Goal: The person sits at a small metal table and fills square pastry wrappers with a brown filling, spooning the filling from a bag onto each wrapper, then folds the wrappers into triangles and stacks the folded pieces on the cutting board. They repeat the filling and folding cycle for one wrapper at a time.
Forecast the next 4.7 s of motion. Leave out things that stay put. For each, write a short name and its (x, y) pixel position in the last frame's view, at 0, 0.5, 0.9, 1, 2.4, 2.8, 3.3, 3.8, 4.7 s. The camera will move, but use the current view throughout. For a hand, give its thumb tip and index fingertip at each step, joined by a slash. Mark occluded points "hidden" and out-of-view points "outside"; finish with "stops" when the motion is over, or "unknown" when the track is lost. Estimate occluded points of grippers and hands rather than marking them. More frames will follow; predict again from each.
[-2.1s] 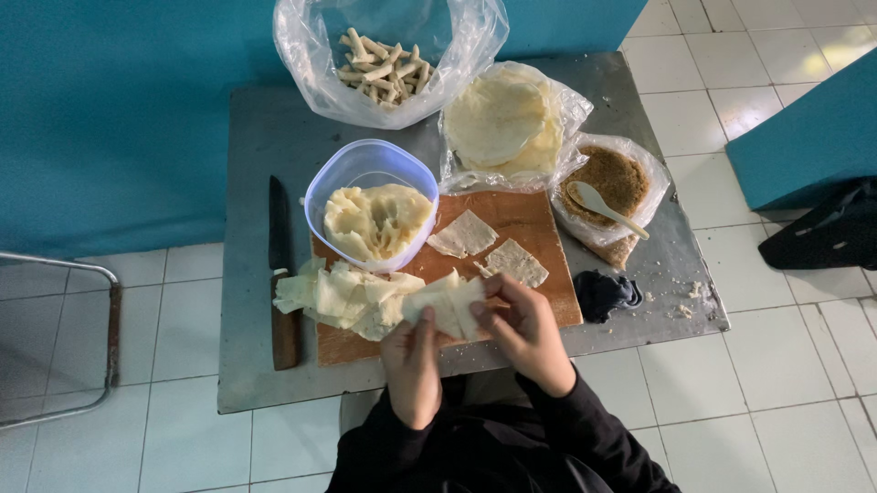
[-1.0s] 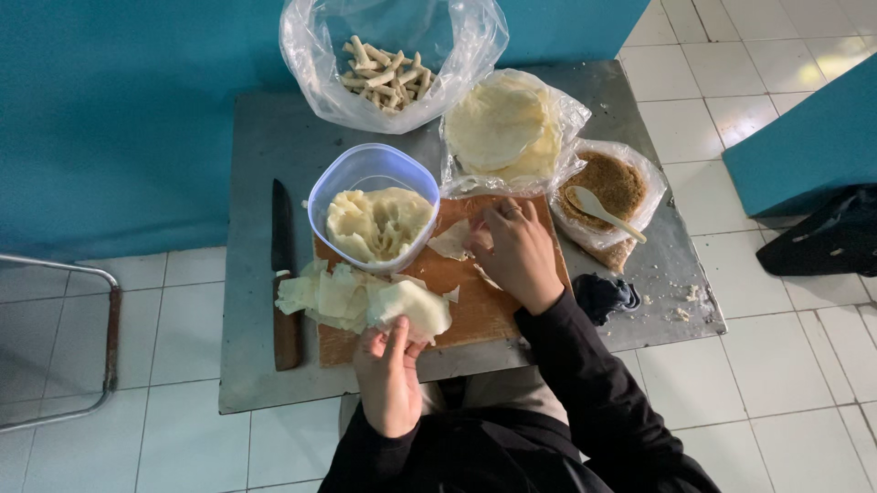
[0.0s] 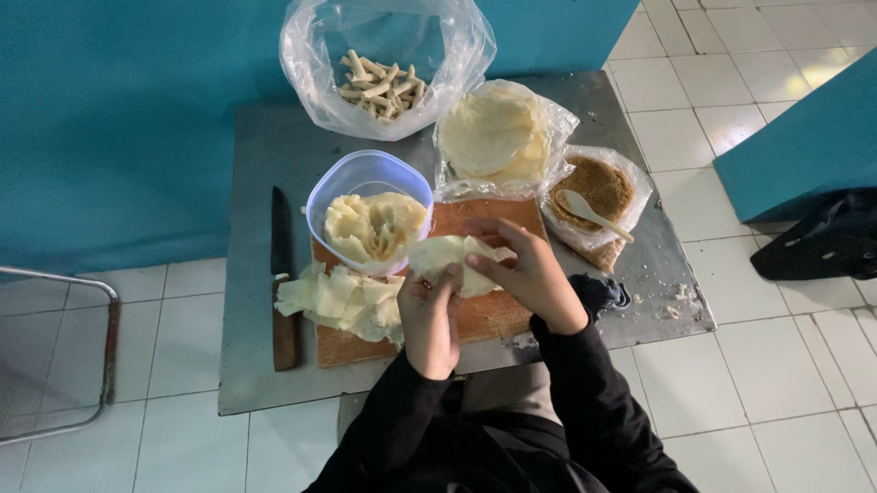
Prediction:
bunch of pale pastry wrappers: (445, 263) (389, 296) (370, 295) (356, 295) (349, 302) stops
square pastry wrapper: (476, 263) (492, 259) (484, 264) (478, 263) (421, 275) stops
left hand: (452, 268)/(450, 260) (439, 327)/(436, 283) (439, 315)/(454, 296) (426, 317)/(433, 298) (487, 301)/(495, 289) (491, 312)/(497, 300) (493, 315)/(496, 303) (497, 311)/(500, 295) (494, 312)/(499, 294)
right hand: (469, 259)/(470, 225) (497, 257)/(497, 249) (484, 263)/(484, 256) (472, 264)/(472, 253) (526, 255)/(522, 236) (436, 245)/(405, 231) (470, 260)/(435, 243) (530, 288)/(502, 262) (539, 298)/(500, 266)

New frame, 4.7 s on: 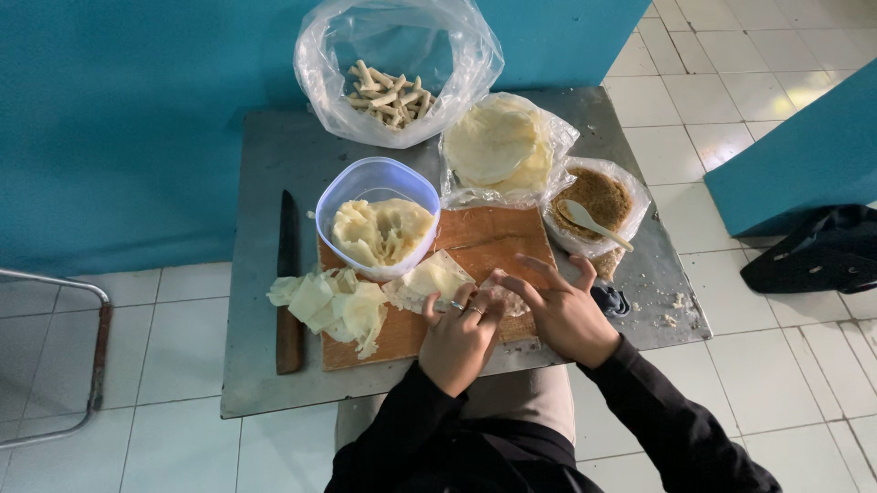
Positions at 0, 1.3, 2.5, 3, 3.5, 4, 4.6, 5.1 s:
white plastic spoon: (591, 223) (591, 223) (591, 223) (591, 223) (591, 223) (589, 220) (609, 219) (611, 239)
right hand: (538, 306)/(500, 274) (543, 290)/(522, 258) (540, 301)/(517, 267) (536, 304)/(512, 275) (542, 302)/(517, 287) (611, 243)/(625, 250) (626, 227)/(634, 235) (637, 252)/(648, 248)

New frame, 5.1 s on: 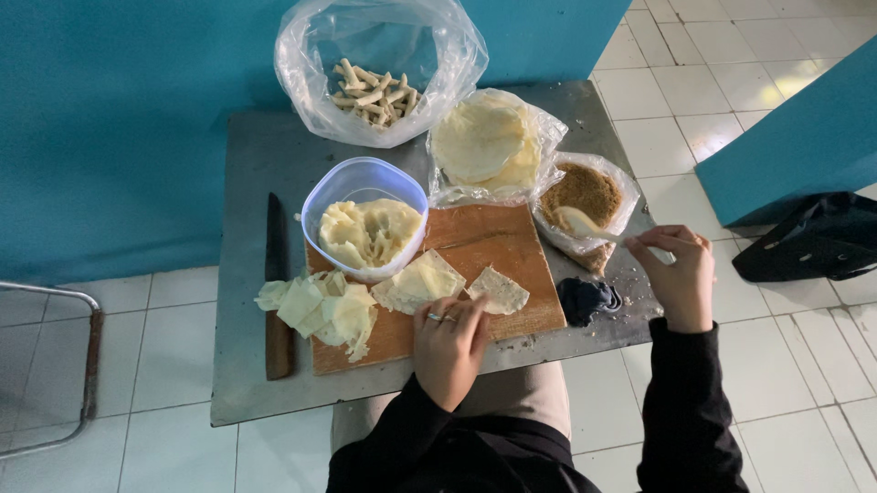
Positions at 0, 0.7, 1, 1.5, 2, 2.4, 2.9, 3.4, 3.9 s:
white plastic spoon: (603, 233) (526, 285) (524, 290) (531, 295) (535, 299) (537, 300) (536, 298) (538, 280) (529, 296)
left hand: (484, 317)/(485, 293) (471, 318)/(465, 281) stops
right hand: (629, 245)/(640, 241) (564, 288)/(567, 283) (562, 294)/(559, 293) (560, 305)/(562, 300) (563, 311)/(565, 311) (560, 314)/(565, 318) (563, 311)/(563, 314) (566, 292)/(573, 287) (552, 312)/(556, 313)

